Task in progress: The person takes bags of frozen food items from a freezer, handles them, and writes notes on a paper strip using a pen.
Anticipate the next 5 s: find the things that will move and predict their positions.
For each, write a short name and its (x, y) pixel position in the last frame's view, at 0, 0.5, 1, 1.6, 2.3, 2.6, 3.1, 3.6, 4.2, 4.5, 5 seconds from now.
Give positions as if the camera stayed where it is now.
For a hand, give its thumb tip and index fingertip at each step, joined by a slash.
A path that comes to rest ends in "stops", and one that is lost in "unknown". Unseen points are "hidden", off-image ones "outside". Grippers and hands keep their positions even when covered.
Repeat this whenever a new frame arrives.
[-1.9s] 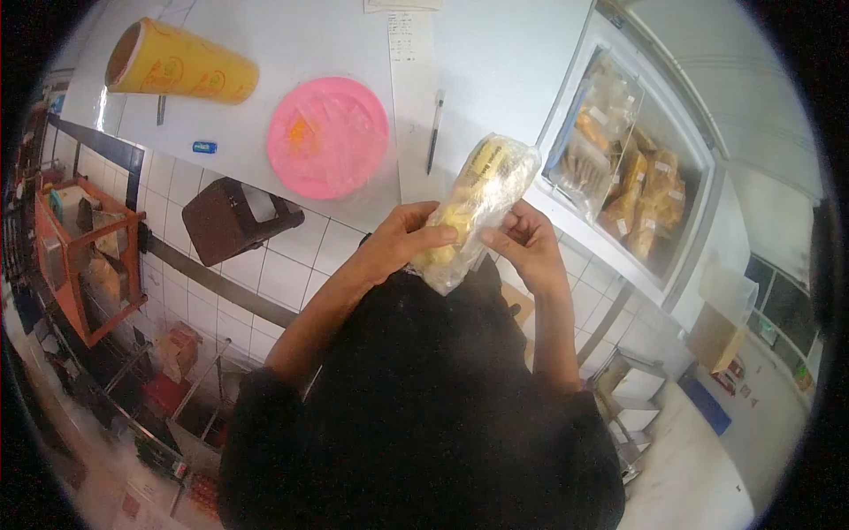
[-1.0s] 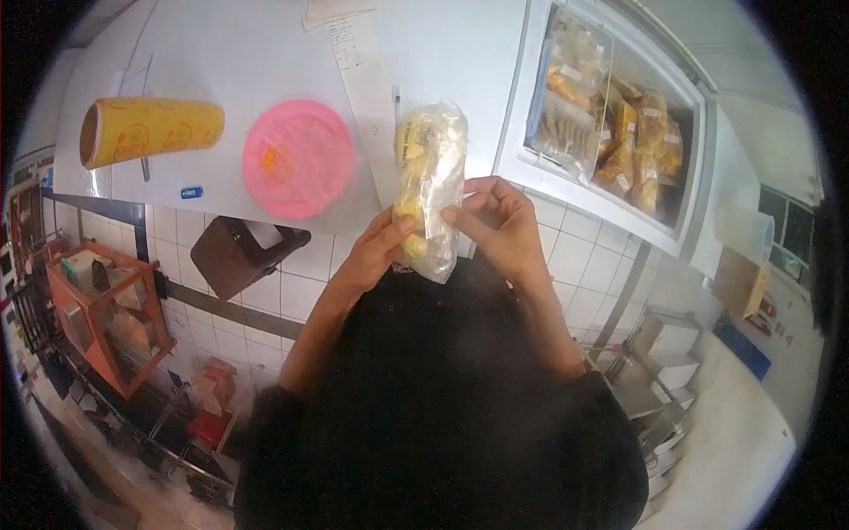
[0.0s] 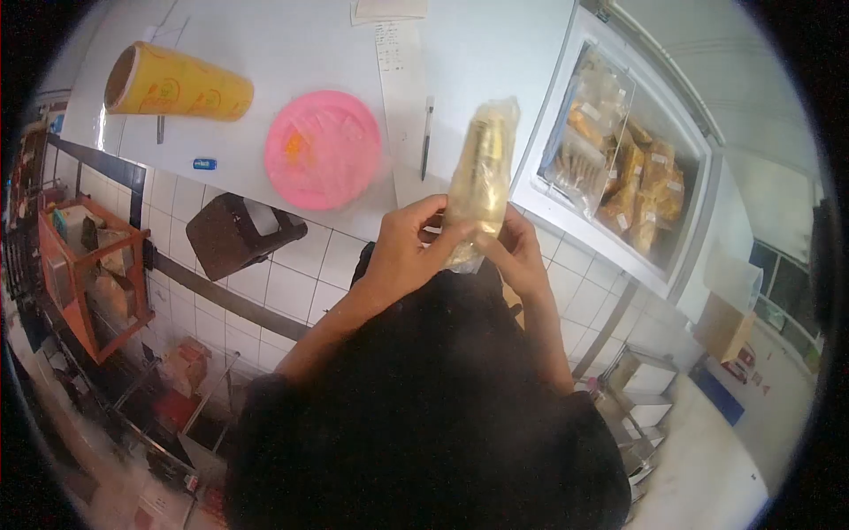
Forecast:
clear bag of pale yellow food pieces: (482, 183) (485, 183) (443, 172) (443, 186) (295, 35) (296, 34) (283, 44) stops
black and clear pen: (427, 139) (427, 139) (427, 139) (427, 139) (427, 139) (402, 92) (372, 22) (376, 23) (384, 29) stops
left hand: (468, 222)/(462, 209) (472, 247)/(464, 212) (447, 228)/(465, 206) (459, 219)/(461, 222) (305, 40)/(302, 52) (296, 31)/(290, 47) (376, 43)/(377, 29) (382, 51)/(378, 36) stops
right hand: (478, 236)/(474, 202) (490, 227)/(474, 209) (469, 244)/(475, 200) (469, 233)/(468, 214) (440, 144)/(447, 142) (421, 145)/(431, 146) (411, 73)/(410, 69) (389, 75)/(394, 76) stops

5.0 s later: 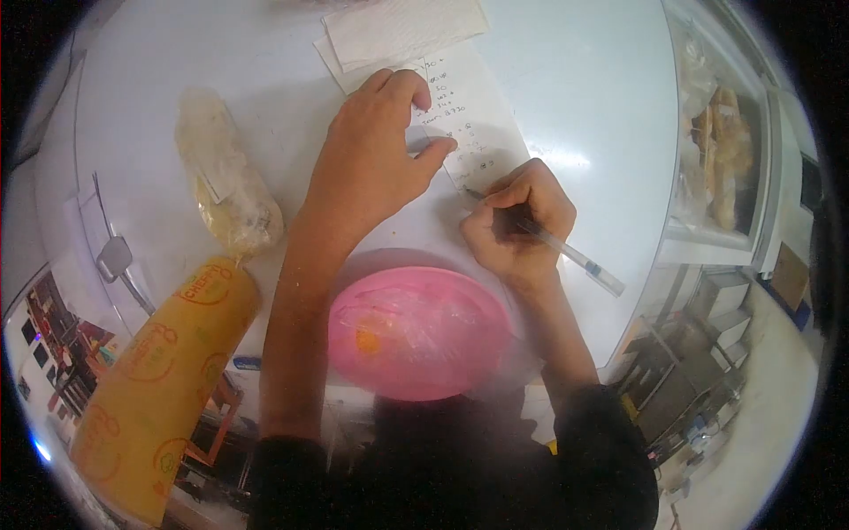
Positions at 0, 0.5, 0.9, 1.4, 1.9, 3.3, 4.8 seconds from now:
black and clear pen: (547, 240) (548, 239) (556, 238) (561, 237) (550, 212) (511, 235) (511, 235)
left hand: (439, 144)/(418, 110) (440, 143)/(417, 111) (442, 144)/(418, 113) (442, 144)/(419, 111) (452, 146)/(436, 113) unknown
right hand: (482, 198)/(501, 208) (486, 196)/(506, 206) (493, 194)/(512, 203) (501, 193)/(517, 199) (546, 201)/(557, 187) unknown

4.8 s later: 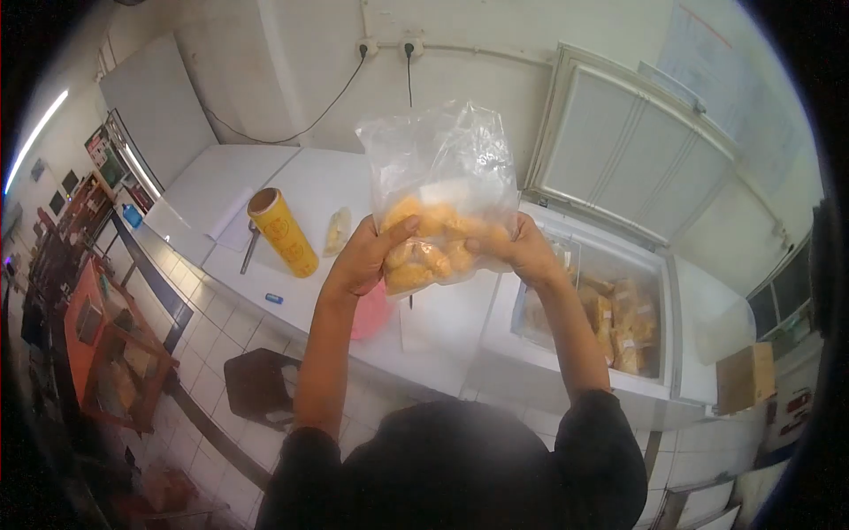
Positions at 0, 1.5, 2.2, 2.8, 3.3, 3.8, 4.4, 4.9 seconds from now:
clear bag of orange nuggets: (442, 223) (407, 422) (387, 448) (354, 442) (312, 431) (272, 378) (250, 311) (239, 263)
left hand: (418, 221)/(424, 214) (378, 428)/(384, 422) (343, 465)/(364, 463) (341, 468)/(336, 445) (288, 440)/(298, 432) (252, 379)/(264, 371) (239, 322)/(246, 308) (230, 270)/(242, 272)
right hand: (470, 246)/(467, 222) (424, 409)/(418, 409) (422, 423)/(419, 431) (387, 442)/(368, 426) (332, 420)/(328, 417) (285, 361)/(275, 360) (257, 312)/(256, 303) (237, 254)/(244, 258)

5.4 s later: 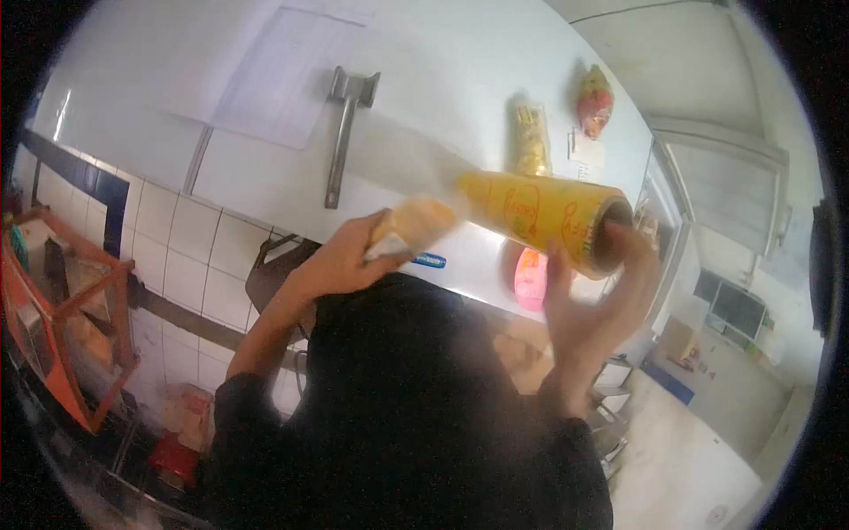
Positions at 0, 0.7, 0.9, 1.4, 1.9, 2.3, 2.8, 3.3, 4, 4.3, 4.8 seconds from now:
clear bag of orange nuggets: (413, 227) (441, 208) (475, 253) (449, 256) (447, 262) (466, 257) (458, 265) (481, 235) (466, 222) stops
yellow roll of cling film: (547, 216) (447, 216) (428, 212) (422, 217) (422, 224) (420, 222) (413, 230) (399, 244) stops
left hand: (407, 260)/(408, 229) (420, 232)/(421, 195) (443, 257)/(461, 228) (426, 262)/(449, 244) (419, 268)/(437, 249) (440, 261)/(457, 242) (431, 267)/(460, 243) (467, 244)/(482, 223) (446, 185)/(452, 163) (408, 195)/(403, 182) (386, 178)/(382, 168)
right hand: (555, 229)/(599, 216) (502, 279)/(508, 262) (487, 283)/(491, 270) (477, 194)/(478, 184) (478, 175)/(478, 176) (495, 252)/(499, 246) (510, 206)/(511, 204) (512, 215)/(509, 215) (487, 257)/(505, 238) stops

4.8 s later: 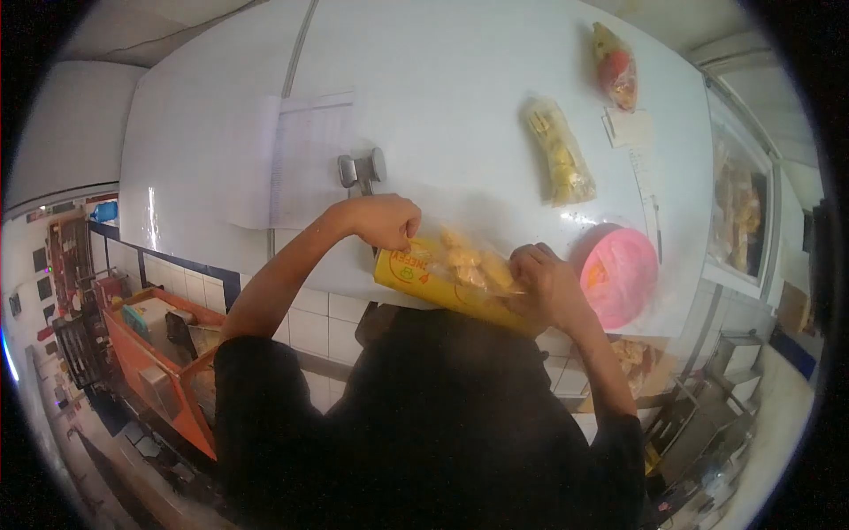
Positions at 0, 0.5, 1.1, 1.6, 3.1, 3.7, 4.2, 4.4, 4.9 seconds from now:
clear bag of orange nuggets: (478, 265) (477, 267) (477, 268) (482, 266) (500, 288) (492, 268) (492, 260) (497, 262) (495, 247)
left hand: (404, 244)/(400, 235) (421, 202)/(415, 202) (447, 215)/(443, 213) (454, 217)/(454, 217) (472, 303)/(503, 274) (462, 266)/(490, 236) (474, 275)/(491, 245) (470, 269)/(487, 241) (470, 259)/(487, 232)
right hand: (508, 299)/(521, 276) (506, 300)/(517, 274) (512, 302)/(517, 275) (510, 297)/(517, 272) (506, 309)/(511, 267) (505, 290)/(514, 255) (505, 277)/(510, 247) (510, 280)/(514, 245) (497, 264)/(485, 246)

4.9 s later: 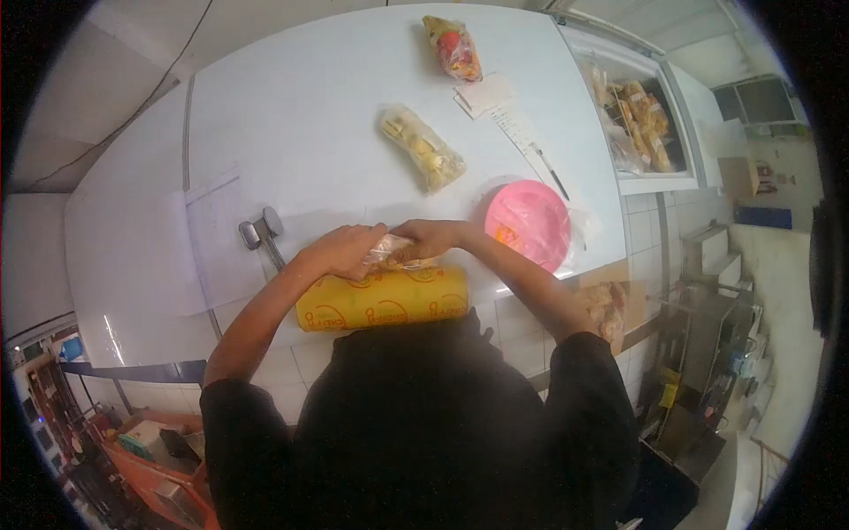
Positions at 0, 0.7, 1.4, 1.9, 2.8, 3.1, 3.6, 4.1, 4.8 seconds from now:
clear bag of orange nuggets: (389, 250) (393, 266) (385, 267) (385, 263) (382, 267) (381, 269) (391, 287) (377, 282) (341, 240)
left hand: (371, 270)/(377, 240) (369, 285)/(376, 262) (363, 302)/(358, 262) (360, 284)/(362, 261) (364, 287)/(368, 262) (365, 293)/(362, 279) (367, 311)/(359, 279) (354, 314)/(345, 279) (334, 271)/(305, 239)
right hand: (393, 263)/(382, 254) (402, 283)/(388, 245) (409, 294)/(401, 258) (408, 271)/(402, 251) (397, 282)/(401, 266) (395, 290)/(396, 261) (444, 266)/(459, 244) (471, 254)/(471, 247) (487, 230)/(479, 226)

